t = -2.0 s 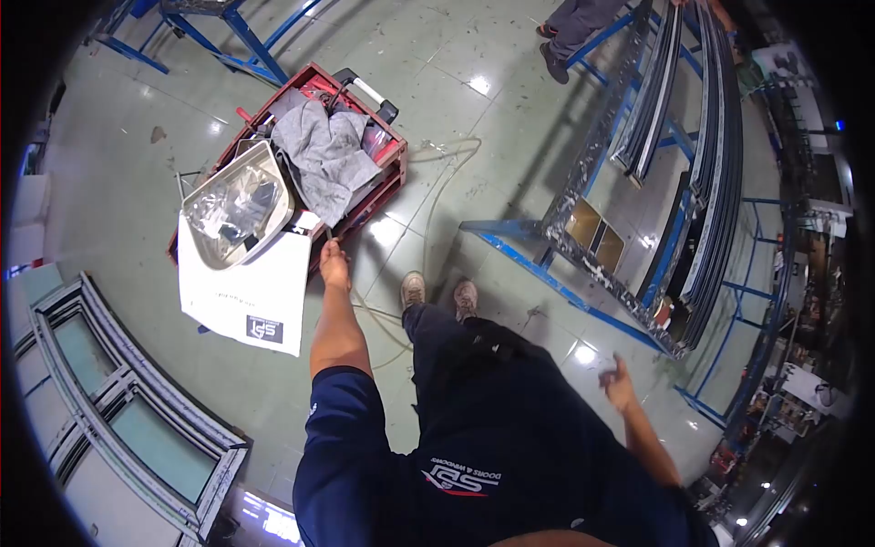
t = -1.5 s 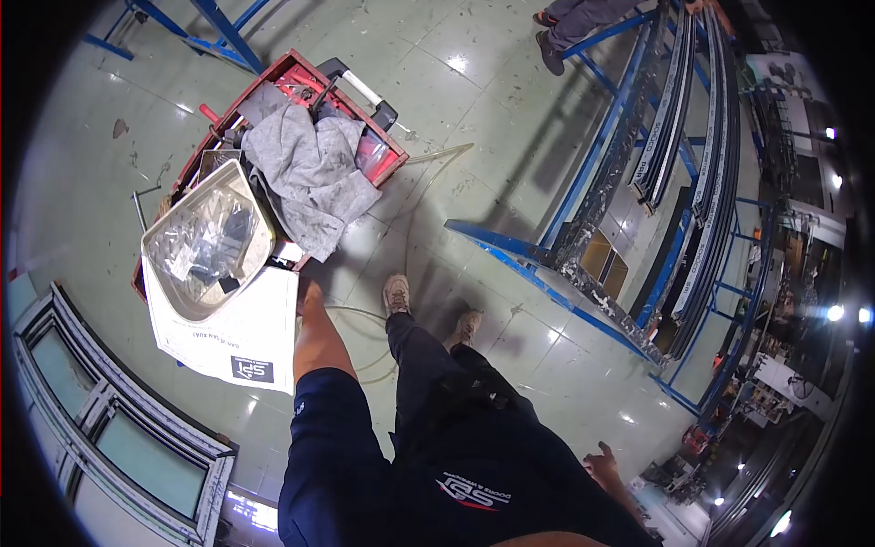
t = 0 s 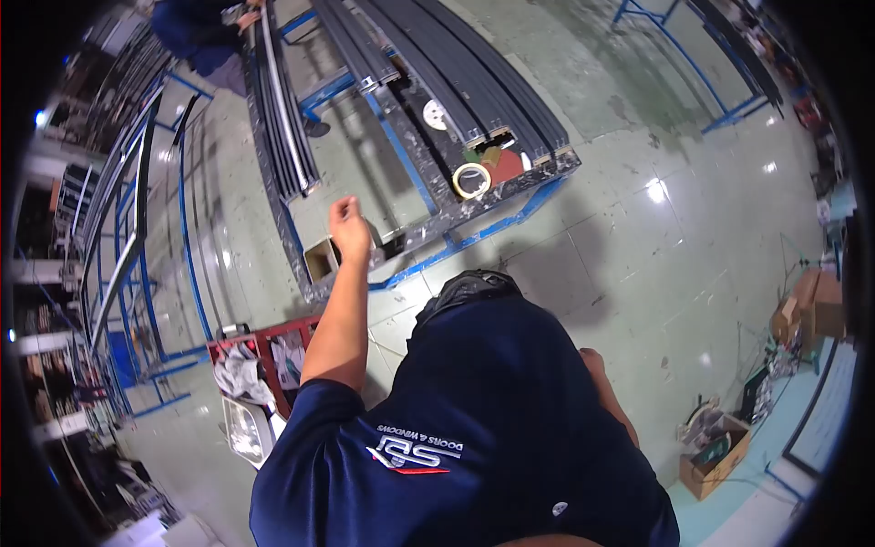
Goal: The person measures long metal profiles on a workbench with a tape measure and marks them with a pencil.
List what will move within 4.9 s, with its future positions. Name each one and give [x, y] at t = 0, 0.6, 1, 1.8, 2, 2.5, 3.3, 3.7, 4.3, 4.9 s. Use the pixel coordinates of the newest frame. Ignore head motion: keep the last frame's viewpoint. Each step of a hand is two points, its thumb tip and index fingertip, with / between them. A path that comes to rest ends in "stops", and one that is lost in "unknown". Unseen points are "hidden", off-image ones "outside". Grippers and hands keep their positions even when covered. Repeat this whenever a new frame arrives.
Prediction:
left hand: [352, 198]/[354, 200] [466, 181]/[454, 164] [487, 179]/[471, 183] [446, 71]/[428, 78] [481, 51]/[459, 52] [475, 61]/[460, 74] [462, 47]/[453, 58] [475, 35]/[455, 40] [459, 30]/[453, 44] [343, 13]/[340, 39]
right hand: [575, 352]/[577, 347] [606, 373]/[606, 375] [692, 278]/[690, 278] [697, 162]/[696, 165] [671, 113]/[669, 117] [633, 53]/[633, 57] outside outside outside outside

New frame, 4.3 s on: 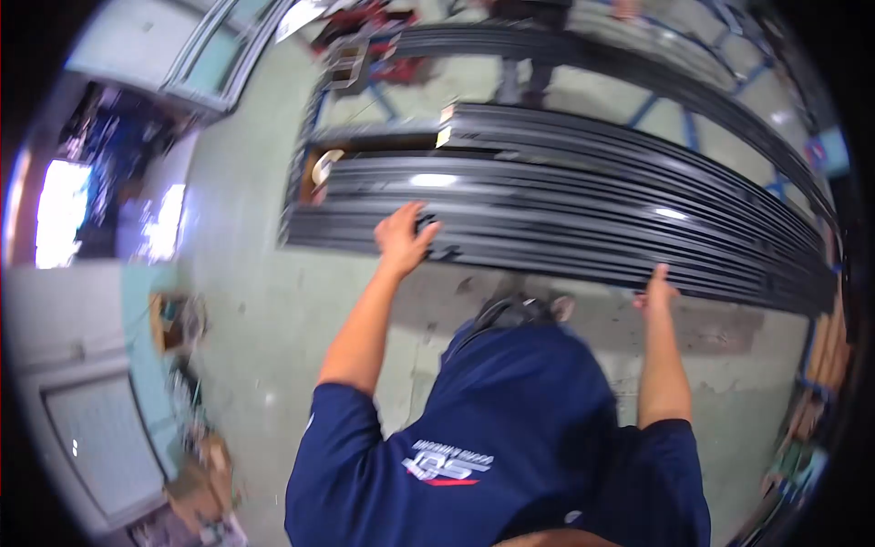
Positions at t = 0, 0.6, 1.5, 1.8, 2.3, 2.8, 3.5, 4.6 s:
left hand: [437, 226]/[421, 205] [520, 85]/[513, 90] [592, 270]/[607, 236] [603, 263]/[601, 229] [682, 270]/[669, 243] [677, 261]/[666, 239] [706, 290]/[690, 273] [679, 259]/[667, 262]
right hand: [662, 260]/[677, 295] [678, 305]/[691, 321] [611, 409]/[612, 411] [633, 422]/[631, 422] [662, 454]/[658, 453] [684, 437]/[679, 437] [782, 333]/[786, 335] [804, 290]/[806, 296]

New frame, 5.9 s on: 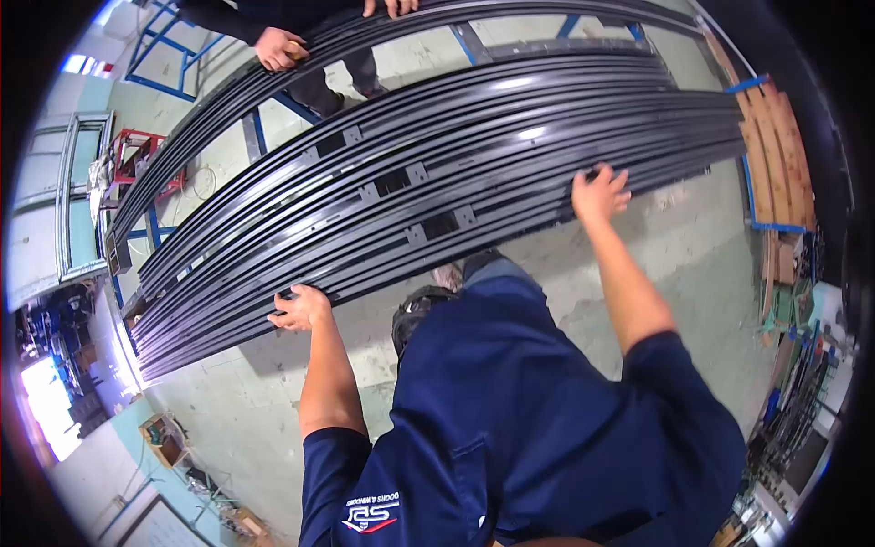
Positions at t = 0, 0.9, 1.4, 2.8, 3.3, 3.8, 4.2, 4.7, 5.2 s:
yellow tape measure: [295, 51] [295, 51] [295, 51] [295, 51] [219, 69] [251, 57] [373, 217] [458, 238] [555, 223]
left hand: [293, 288]/[276, 297] [293, 288]/[275, 298] [295, 288]/[277, 297] [293, 290]/[273, 296] [294, 289]/[273, 294] [294, 289]/[276, 295] [295, 287]/[265, 307] [486, 253]/[476, 215] [575, 226]/[561, 211]
right hand: [581, 173]/[603, 166] [430, 238]/[441, 227] [417, 238]/[426, 231] [221, 63]/[259, 43] [198, 93]/[226, 62] [229, 66]/[238, 69] [349, 240]/[339, 219] [499, 255]/[490, 225] [659, 203]/[658, 205]

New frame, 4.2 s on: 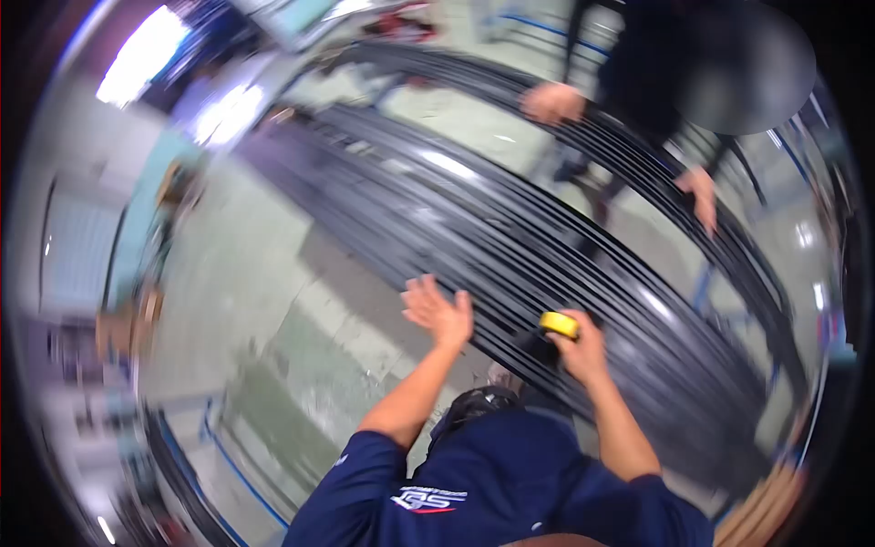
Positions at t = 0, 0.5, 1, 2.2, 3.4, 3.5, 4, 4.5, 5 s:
yellow tape measure: [559, 325] [625, 447] [656, 489] [641, 488] [626, 487] [623, 482] [552, 410] [439, 339] [394, 299]
left hand: [460, 294]/[425, 276] [609, 442]/[624, 414] [643, 466]/[644, 450] [610, 442]/[602, 435] [595, 441]/[587, 437] [590, 435]/[581, 431] [545, 396]/[537, 389] [443, 338]/[438, 332] [406, 301]/[399, 294]
right hand: [550, 335]/[560, 315] [616, 452]/[633, 435] [682, 496]/[680, 496] [706, 501]/[703, 501] [704, 491]/[701, 490] [704, 489]/[700, 489] [683, 469]/[677, 469] [655, 454]/[650, 452] [634, 440]/[627, 437]

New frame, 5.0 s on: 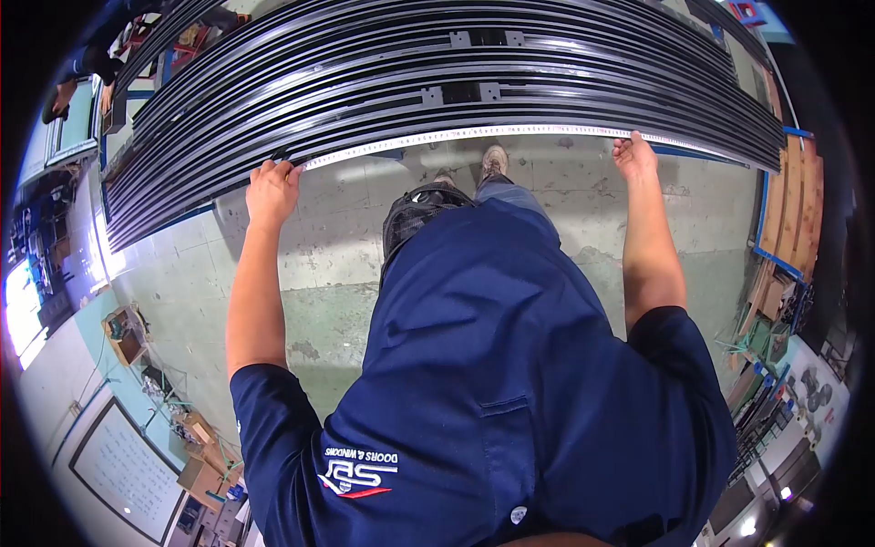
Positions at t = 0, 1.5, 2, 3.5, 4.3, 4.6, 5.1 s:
right hand: [633, 131]/[625, 132] [624, 108]/[628, 117] [497, 93]/[505, 96] [487, 93]/[493, 97] stops

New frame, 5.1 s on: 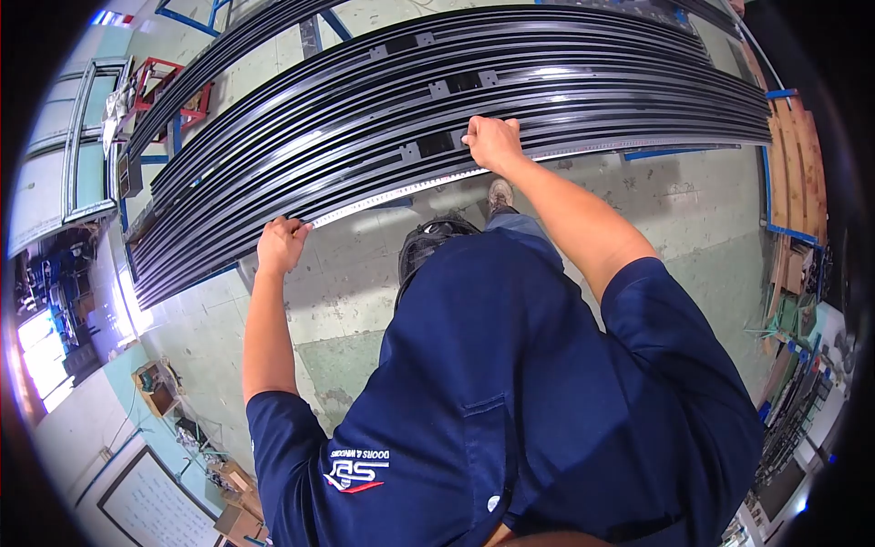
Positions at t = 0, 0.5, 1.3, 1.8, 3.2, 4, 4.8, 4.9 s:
yellow tape measure: [291, 230] [291, 232] [296, 231] [387, 228] [533, 333] [603, 369] [569, 349] [551, 335]
left hand: [309, 225]/[299, 232] [308, 226]/[300, 231] [311, 236]/[304, 231] [391, 238]/[384, 238] [554, 341]/[527, 330] [611, 385]/[616, 344] [554, 350]/[551, 340] [535, 339]/[530, 325]
right hand: [466, 137]/[473, 139] [468, 136]/[474, 139] [596, 167]/[584, 166] [647, 158]/[639, 157] [641, 297]/[630, 289] [624, 371]/[595, 336] [554, 364]/[556, 334] [538, 350]/[541, 321]

